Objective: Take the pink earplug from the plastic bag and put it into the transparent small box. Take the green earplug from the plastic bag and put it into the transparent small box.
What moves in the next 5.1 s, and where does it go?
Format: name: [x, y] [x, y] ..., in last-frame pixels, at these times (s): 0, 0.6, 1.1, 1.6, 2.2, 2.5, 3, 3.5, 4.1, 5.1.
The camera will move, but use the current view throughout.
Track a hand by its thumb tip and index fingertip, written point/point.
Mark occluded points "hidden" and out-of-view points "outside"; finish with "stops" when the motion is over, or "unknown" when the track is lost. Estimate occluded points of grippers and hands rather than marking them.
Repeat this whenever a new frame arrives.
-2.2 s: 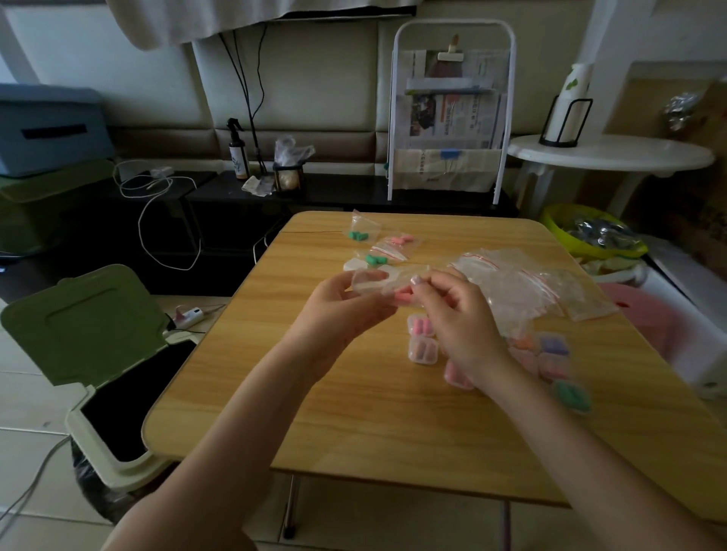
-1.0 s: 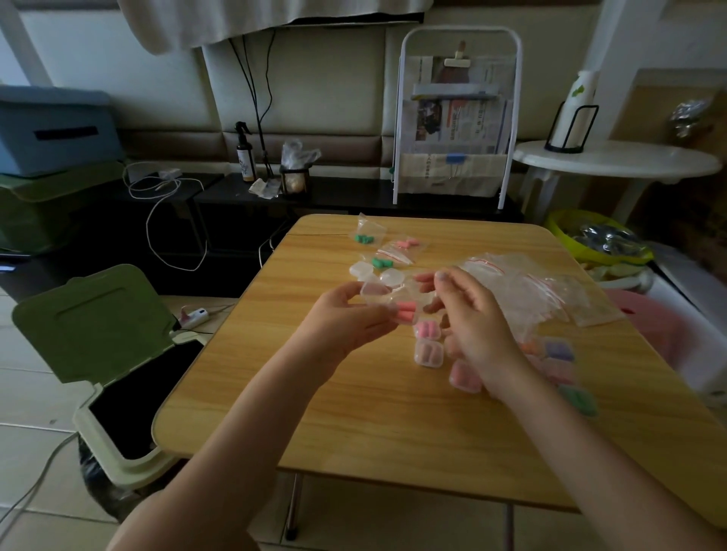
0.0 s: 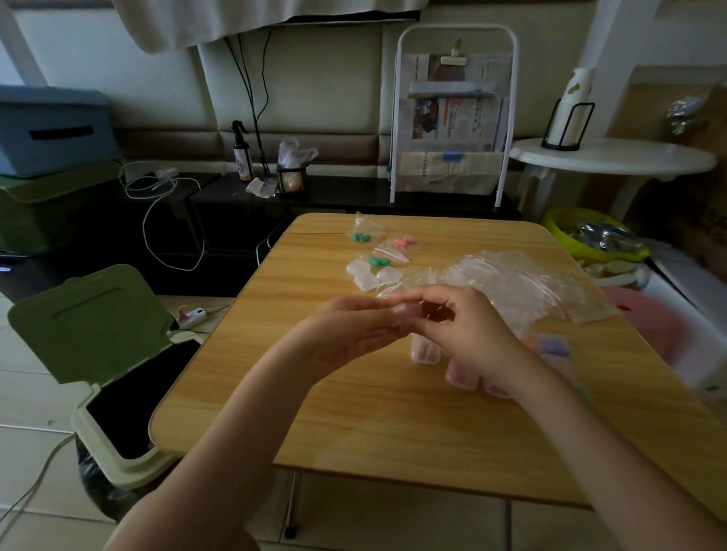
small clear plastic box: [407, 310] [424, 376] stops
pair of pink earplugs: [407, 311] [424, 378] stops
clear zip bag: [411, 283] [411, 283] [411, 283] [417, 285] [440, 284] [428, 290] [428, 290] hidden hidden hidden
small clear plastic box: [366, 281] [366, 281] [366, 281] [366, 281] [366, 281] [367, 277] [337, 300] [338, 358] [343, 369] [343, 369]
clear zip bag: [384, 258] [384, 258] [384, 258] [384, 258] [384, 258] [384, 258] [377, 258] [382, 265] [377, 306] [401, 300]
pair of green earplugs: [378, 261] [378, 261] [378, 261] [378, 261] [378, 261] [378, 261] [384, 261] [393, 262] [391, 321] hidden
left hand: [404, 315]/[410, 311] [408, 380]/[429, 357] [417, 380]/[427, 354] [375, 320]/[382, 314] [362, 303]/[364, 261] [371, 299]/[372, 262] [344, 310]/[345, 294] [348, 375]/[355, 350] [345, 295]/[345, 297] [413, 281]/[408, 301]
right hand: [396, 318]/[386, 288] [470, 273]/[449, 259] [485, 283]/[463, 271] [420, 288]/[419, 259] [471, 258]/[466, 255] [412, 229]/[407, 216] [364, 253]/[367, 268] [393, 253]/[396, 243] [410, 334]/[404, 310] [397, 300]/[402, 305]

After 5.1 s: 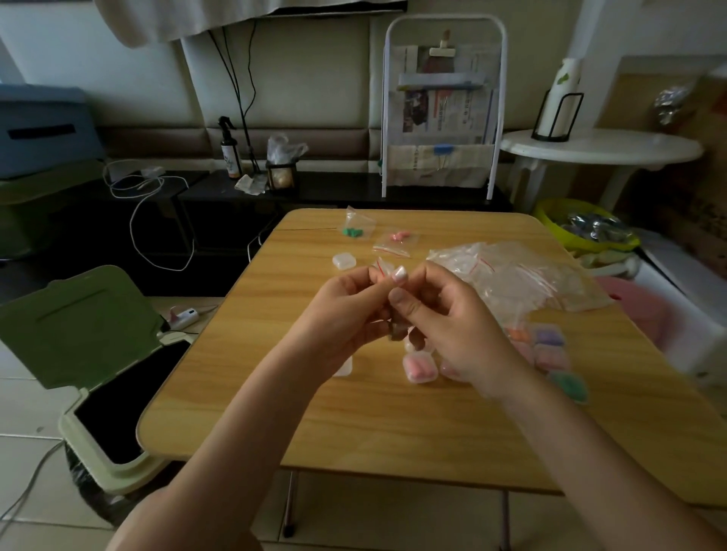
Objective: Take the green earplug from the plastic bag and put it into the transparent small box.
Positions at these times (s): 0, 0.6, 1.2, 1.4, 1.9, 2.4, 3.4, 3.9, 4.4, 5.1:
clear zip bag: [394, 293] [392, 300] [401, 293] [401, 295] [398, 304] [396, 283] [409, 291] [408, 296] [408, 299] [404, 295]
left hand: [406, 273]/[402, 294] [397, 275]/[394, 309] [403, 276]/[402, 313] [396, 280]/[390, 314] [390, 275]/[379, 305] [430, 289]/[409, 312] [378, 276]/[351, 267] [372, 276]/[350, 276] [376, 278]/[359, 278] [367, 273]/[371, 285]
right hand: [389, 292]/[395, 298] [390, 295]/[387, 317] [400, 290]/[397, 316] [398, 297]/[402, 320] [413, 305]/[396, 304] [413, 299]/[404, 319] [401, 295]/[392, 276] [394, 300]/[387, 281] [387, 303]/[385, 276] [401, 304]/[397, 288]

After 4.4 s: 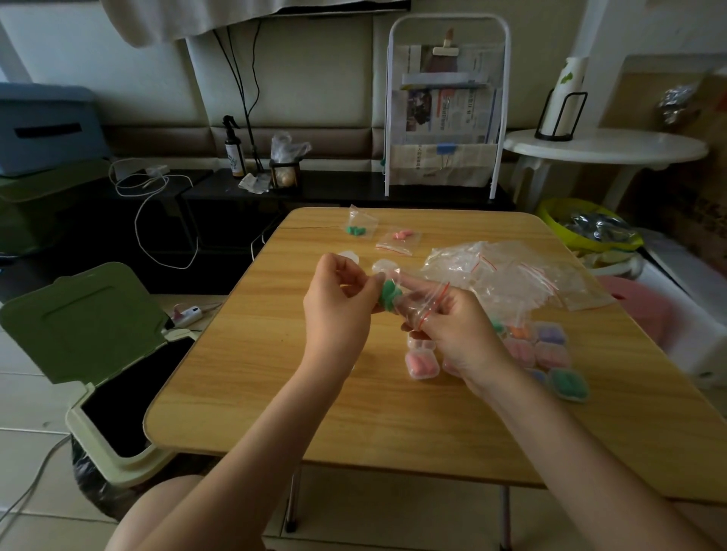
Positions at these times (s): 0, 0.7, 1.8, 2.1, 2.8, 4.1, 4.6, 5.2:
small clear plastic box: [348, 360] [348, 360] [348, 360] [348, 360] [348, 360] [396, 293] [402, 289] [405, 287]
clear zip bag: [410, 295] [405, 291] [400, 264] [428, 275] stops
pair of green earplugs: [390, 294] [394, 293] [486, 281] [510, 287] [514, 307] hidden [435, 319] [441, 320]
left hand: [378, 275]/[362, 275] [370, 270]/[374, 282] [365, 267]/[359, 263] [399, 276]/[401, 274] [363, 336]/[381, 314] [402, 317]/[401, 278] [420, 307]/[404, 266] [412, 300]/[396, 270]
right hand: [390, 300]/[387, 273] [403, 300]/[399, 285] [483, 277]/[477, 280] [507, 281]/[507, 279] [513, 300]/[503, 303] [410, 277]/[417, 310] [419, 276]/[402, 307] [415, 301]/[409, 315]

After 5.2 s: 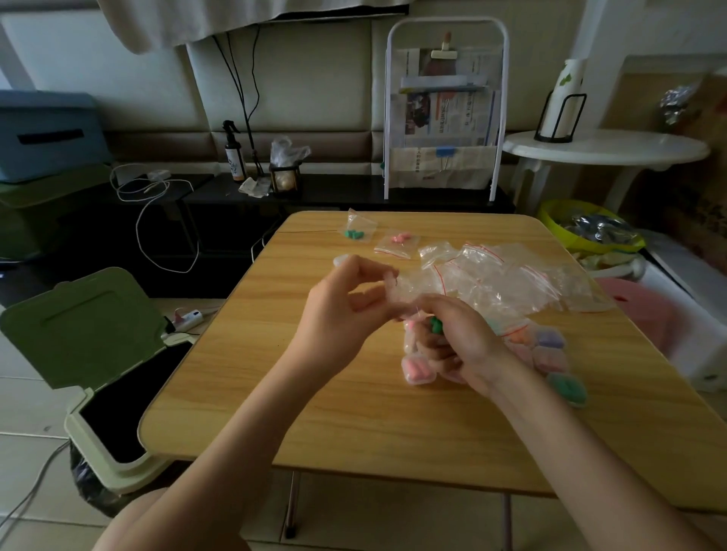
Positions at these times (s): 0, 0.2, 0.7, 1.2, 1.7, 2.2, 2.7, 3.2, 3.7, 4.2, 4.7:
small clear plastic box: [400, 292] [374, 280] [382, 303] [403, 323] [402, 331] [396, 313] [399, 313] [402, 307] [417, 301] [399, 313] [381, 318]
pair of green earplugs: [436, 325] [414, 339] [428, 285] [416, 306] [412, 306] [401, 302] [405, 305] [405, 303] [417, 302] [402, 313] [383, 318]
left hand: [407, 305]/[391, 275] [372, 266]/[381, 250] [378, 277]/[401, 292] [404, 296]/[421, 321] [402, 322]/[415, 330] [393, 306]/[407, 311] [399, 308]/[414, 314] [384, 283]/[414, 315] [410, 301]/[413, 307] [397, 306]/[393, 305] [389, 308]/[375, 301]
right hand: [410, 305]/[404, 320] [385, 302]/[378, 341] [414, 286]/[415, 283] [404, 314]/[402, 302] [405, 311]/[418, 293] [411, 295]/[415, 295] [419, 284]/[417, 285] [387, 320]/[400, 271] [412, 307]/[421, 280] [399, 320]/[403, 279] [436, 292]/[423, 275]

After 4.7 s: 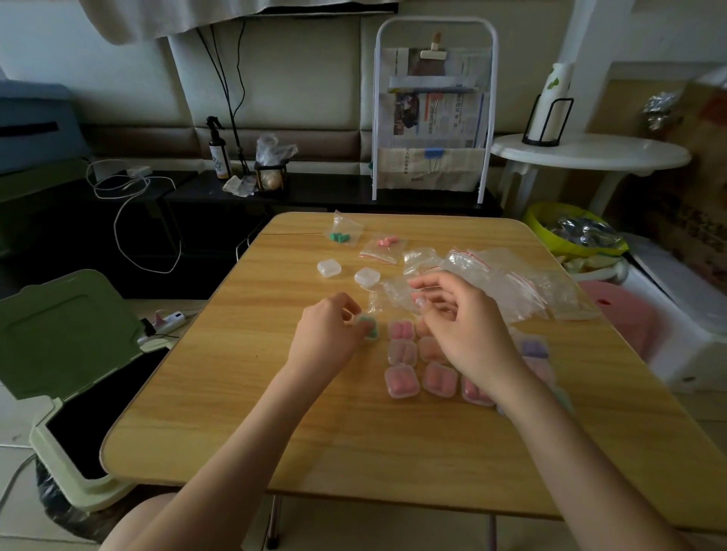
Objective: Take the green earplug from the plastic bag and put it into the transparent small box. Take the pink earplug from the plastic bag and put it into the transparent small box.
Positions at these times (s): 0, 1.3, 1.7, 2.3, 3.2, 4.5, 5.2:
small clear plastic box: [367, 277] hidden [306, 257] [313, 303] [316, 390] stops
clear zip bag: [383, 248] [383, 248] [383, 246] [393, 258] [390, 300] [406, 292] [403, 289]
pair of pink earplugs: [386, 242] [386, 242] [387, 240] [388, 273] hidden hidden hidden
left hand: [373, 317]/[359, 308] [342, 286]/[328, 244] [331, 275]/[314, 251] [349, 329]/[344, 300] [374, 304]/[360, 294] [404, 287]/[398, 314] [386, 270]/[379, 289]
right hand: [421, 302]/[408, 284] [314, 257]/[331, 261] [369, 258]/[369, 263] [411, 227]/[404, 223] [388, 285]/[400, 287] [411, 277]/[400, 301] [403, 308]/[394, 310]

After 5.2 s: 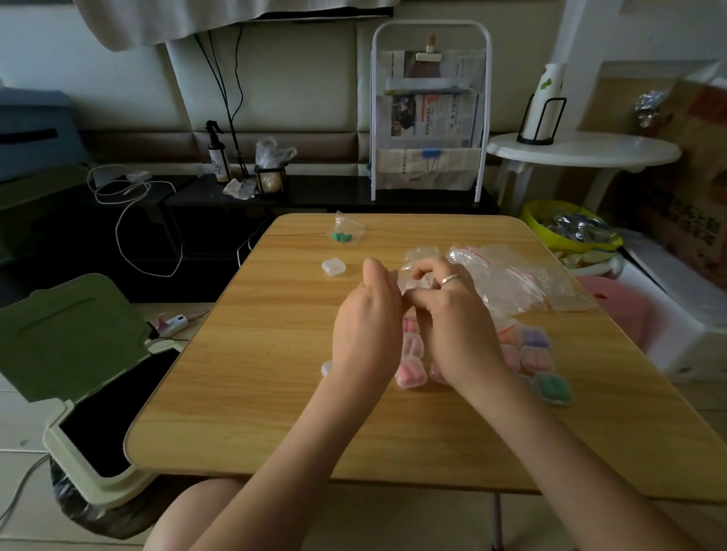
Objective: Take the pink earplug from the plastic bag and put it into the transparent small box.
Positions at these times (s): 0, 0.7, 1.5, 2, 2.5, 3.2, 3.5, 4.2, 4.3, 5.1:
small clear plastic box: [328, 369] [328, 369] [328, 369] [328, 369] [328, 369] [328, 369] [328, 369] [328, 369] [328, 369] [393, 302]
clear zip bag: [409, 284] [408, 270] [413, 287] [407, 290] [397, 287] [389, 274] [408, 280] [482, 291] stops
pair of pink earplugs: hidden [395, 268] [398, 284] [400, 284] [388, 290] [443, 277] hidden hidden hidden hidden
left hand: [393, 266]/[387, 284] [381, 273]/[380, 272] [386, 284]/[368, 283] [384, 285]/[370, 274] [359, 286]/[350, 278] [349, 290]/[353, 269] [369, 281]/[372, 258] [380, 363]/[376, 317] [367, 389]/[369, 333] [400, 321]/[389, 276]
right hand: [409, 303]/[401, 304] [400, 284]/[398, 240] [397, 297]/[398, 264] [403, 294]/[409, 278] [388, 300]/[391, 279] [437, 276]/[423, 258] [426, 267]/[419, 296] [497, 281]/[515, 300] [499, 277]/[514, 297] [398, 283]/[398, 293]

